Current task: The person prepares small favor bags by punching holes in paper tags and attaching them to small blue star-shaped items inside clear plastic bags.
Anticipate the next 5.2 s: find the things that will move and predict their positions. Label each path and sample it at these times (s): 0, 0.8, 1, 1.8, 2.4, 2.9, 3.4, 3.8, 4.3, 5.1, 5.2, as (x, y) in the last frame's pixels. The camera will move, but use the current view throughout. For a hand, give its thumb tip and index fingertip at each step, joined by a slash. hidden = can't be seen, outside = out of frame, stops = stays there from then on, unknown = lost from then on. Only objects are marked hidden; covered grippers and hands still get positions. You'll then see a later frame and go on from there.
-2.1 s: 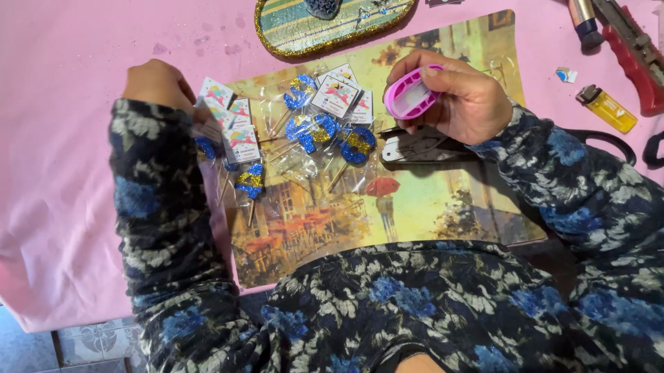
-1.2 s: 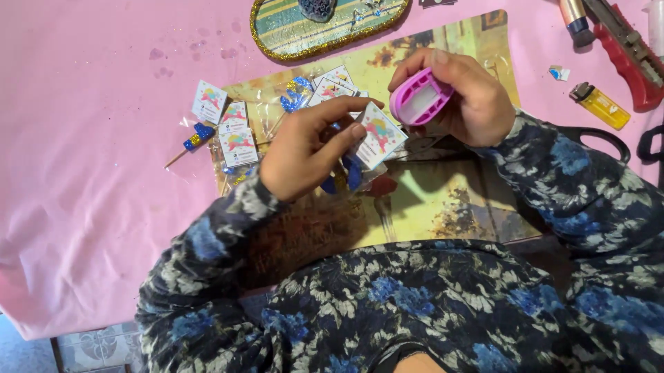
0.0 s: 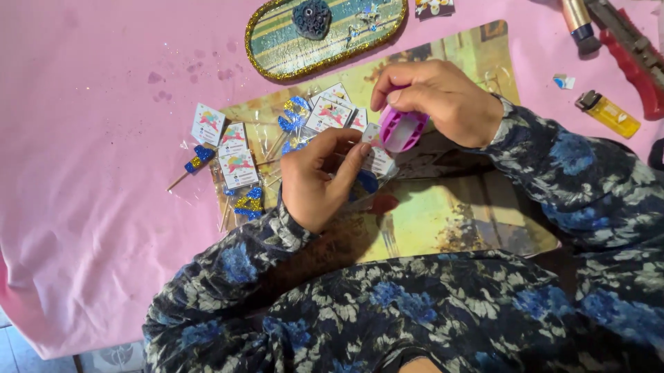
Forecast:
pink paper punch: (403, 127) (393, 138) (396, 141) (396, 142) (393, 144) (373, 184) (382, 164) (390, 167) (391, 160) stops
bagged rounded blue glitter number with tag: (370, 171) (373, 182) (377, 185) (380, 187) (378, 189) (370, 196) (363, 203) (358, 208) (360, 204) (362, 198) (362, 198)
left hand: (364, 148)/(361, 142) (379, 162)/(370, 128) (381, 167)/(376, 132) (386, 170)/(377, 131) (385, 169)/(379, 131) (392, 187)/(373, 182) (392, 182)/(386, 153) (386, 196)/(376, 174) (364, 182)/(366, 156) (367, 183)/(363, 178) (373, 183)/(365, 165)
right hand: (395, 96)/(378, 111) (380, 93)/(373, 116) (387, 99)/(386, 127) (384, 86)/(385, 122) (381, 81)/(384, 107) (368, 155)/(390, 162) (370, 147)/(385, 146) (377, 137)/(397, 152) (399, 176)/(394, 133) (394, 181)/(389, 147) (398, 180)/(390, 146)

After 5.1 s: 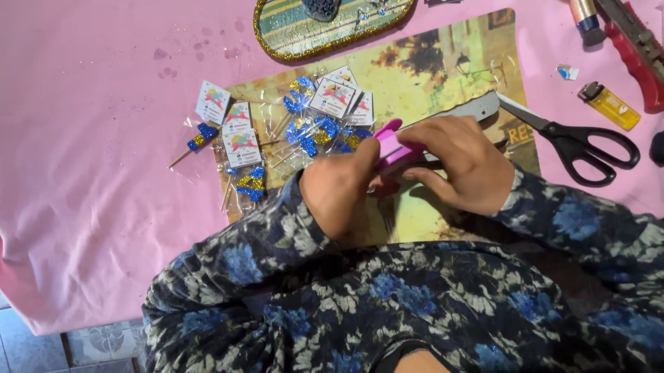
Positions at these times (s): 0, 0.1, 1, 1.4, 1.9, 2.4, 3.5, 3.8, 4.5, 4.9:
pink paper punch: (395, 146) (397, 148) (397, 107) (405, 116) (406, 127) (403, 110) (451, 55) (417, 92) (398, 134) (403, 112)
bagged rounded blue glitter number with tag: (370, 186) (370, 185) (368, 167) (375, 172) (372, 180) (368, 173) (327, 124) (329, 110) (348, 72) (348, 72)
left hand: (375, 170)/(371, 165) (381, 170)/(374, 152) (376, 143)/(367, 124) (380, 150)/(377, 130) (381, 160)/(378, 141) (375, 149)/(373, 131) (333, 113)/(320, 104) (316, 96)/(304, 88) (384, 147)/(363, 144) (368, 129)/(367, 122)
right hand: (403, 169)/(400, 133) (407, 168)/(401, 132) (486, 128)/(413, 67) (450, 90)/(409, 57) (421, 118)/(398, 103) (428, 136)/(391, 85) (435, 87)/(455, 30) (411, 124)/(415, 72) (390, 168)/(394, 123) (404, 119)/(395, 94)

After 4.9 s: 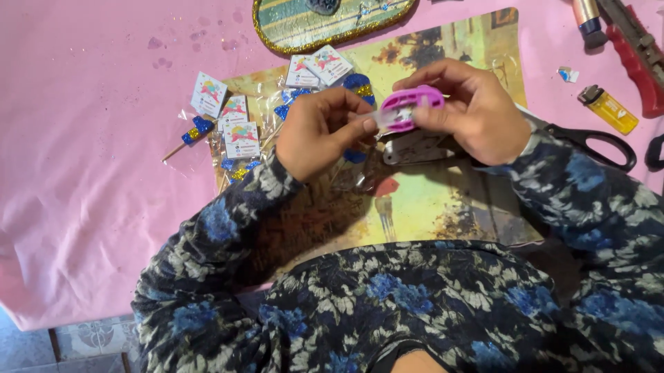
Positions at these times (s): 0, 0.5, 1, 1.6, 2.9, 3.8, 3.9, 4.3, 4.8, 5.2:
pink paper punch: (410, 109) (421, 19) (387, 61) outside (399, 107) (423, 69) (422, 69) (448, 68) (419, 71) (423, 81)
bagged blue glitter number 1 with tag: (198, 126) (198, 126) (198, 126) (198, 126) (198, 126) (201, 115) (200, 114) (150, 89) (365, 139) (385, 147)
left hand: (374, 125)/(373, 118) (360, 29)/(418, 48) (362, 53)/(393, 51) outside/(371, 14) (395, 149)/(384, 91) (210, 107)/(191, 91) (206, 103)/(187, 92) (135, 60)/(110, 39) (359, 124)/(358, 122) (375, 137)/(367, 137)
right hand: (411, 115)/(403, 90) (418, 38)/outside (412, 80)/(379, 77) (472, 2)/outside (408, 86)/(385, 94) (445, 47)/(415, 49) (445, 46)/(414, 49) outside/(424, 29) (405, 24)/(385, 54) (404, 39)/(391, 57)

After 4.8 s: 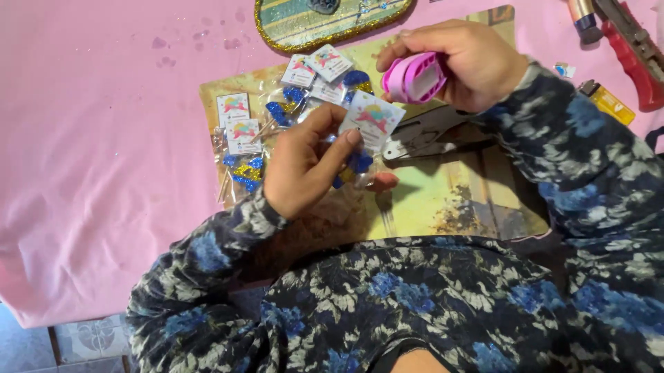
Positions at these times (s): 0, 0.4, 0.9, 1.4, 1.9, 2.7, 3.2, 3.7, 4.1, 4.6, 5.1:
pink paper punch: (416, 79) (420, 89) (416, 102) (411, 105) (414, 109) (399, 132) (397, 132) (395, 133) (392, 137) (371, 164) (382, 138)
bagged blue glitter number 1 with tag: (359, 153) (378, 160) (377, 163) (379, 167) (377, 168) (380, 174) (379, 173) (379, 175) (379, 173) (370, 168) (361, 163)
left hand: (355, 134)/(355, 132) (372, 146)/(364, 145) (369, 148)/(362, 153) (371, 151)/(366, 155) (371, 151)/(365, 156) (379, 155)/(376, 152) (377, 154)/(372, 154) (378, 155)/(373, 154) (377, 157)/(371, 156) (399, 172)/(374, 153) (394, 176)/(376, 125)
right hand: (402, 33)/(382, 62) (401, 47)/(389, 64) (409, 61)/(399, 84) (406, 60)/(407, 85) (395, 53)/(409, 86) (392, 68)/(389, 109) (390, 69)/(389, 114) (387, 68)/(385, 119) (379, 74)/(407, 104) (356, 111)/(382, 132) (372, 95)/(396, 117)

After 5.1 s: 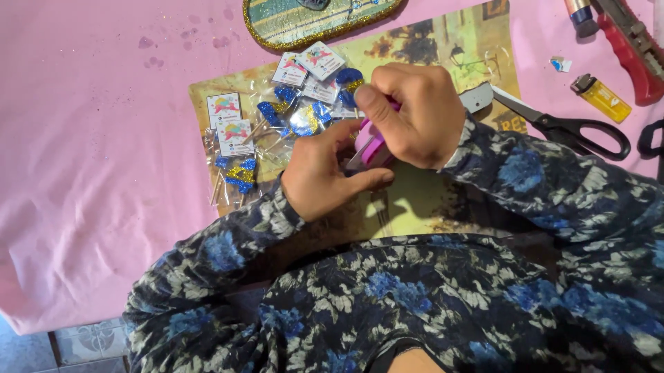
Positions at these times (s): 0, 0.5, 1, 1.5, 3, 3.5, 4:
pink paper punch: (376, 140) (375, 141) (372, 124) (369, 103) (375, 110) stops
bagged blue glitter number 1 with tag: (355, 166) (353, 166) (355, 182) (356, 167) stops
left hand: (389, 177)/(370, 126) (378, 171)/(368, 144) (369, 169)/(375, 149) (359, 147)/(357, 81) (361, 144)/(342, 131) (362, 150)/(339, 136) (359, 145)/(346, 128)
right hand: (365, 98)/(390, 118) (361, 96)/(383, 120) (392, 67)/(371, 111) (390, 49)/(368, 84) (387, 119)/(354, 97) (385, 127)/(352, 103) (430, 70)/(400, 47)

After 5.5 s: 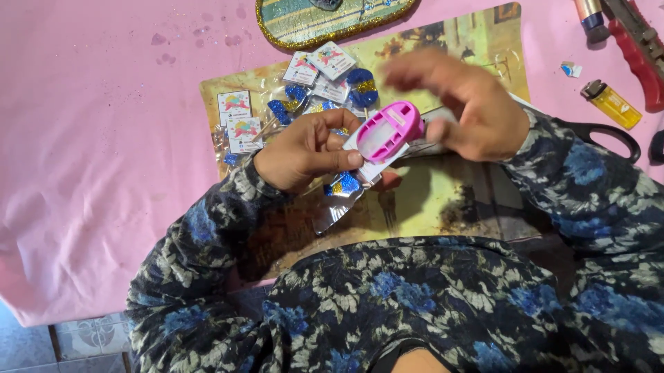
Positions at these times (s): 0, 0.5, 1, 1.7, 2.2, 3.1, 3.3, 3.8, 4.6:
pink paper punch: (389, 132) (397, 140) (396, 142) (410, 121) (413, 88) (425, 78) (419, 91) (431, 149) (427, 94)
bagged blue glitter number 1 with tag: (348, 179) (349, 189) (354, 192) (317, 114) (305, 118) stops
bagged blue glitter number 4 with tag: (246, 150) (246, 150) (246, 150) (246, 166) (246, 171) (208, 178) (228, 143) (350, 162) (380, 171)
left hand: (359, 165)/(361, 142) (363, 174)/(383, 151) (365, 176)/(374, 155) (316, 103)/(300, 92) (254, 133)/(218, 135) (203, 139)/(195, 135) (222, 122)/(219, 116) (358, 118)/(350, 106) (375, 149)/(361, 167)
right hand: (436, 139)/(394, 76) (548, 292)/(522, 235) (437, 129)/(416, 89) (419, 141)/(396, 92) (439, 74)/(407, 60) (444, 71)/(409, 48) (433, 70)/(404, 73) (420, 140)/(373, 134) (430, 74)/(413, 72)

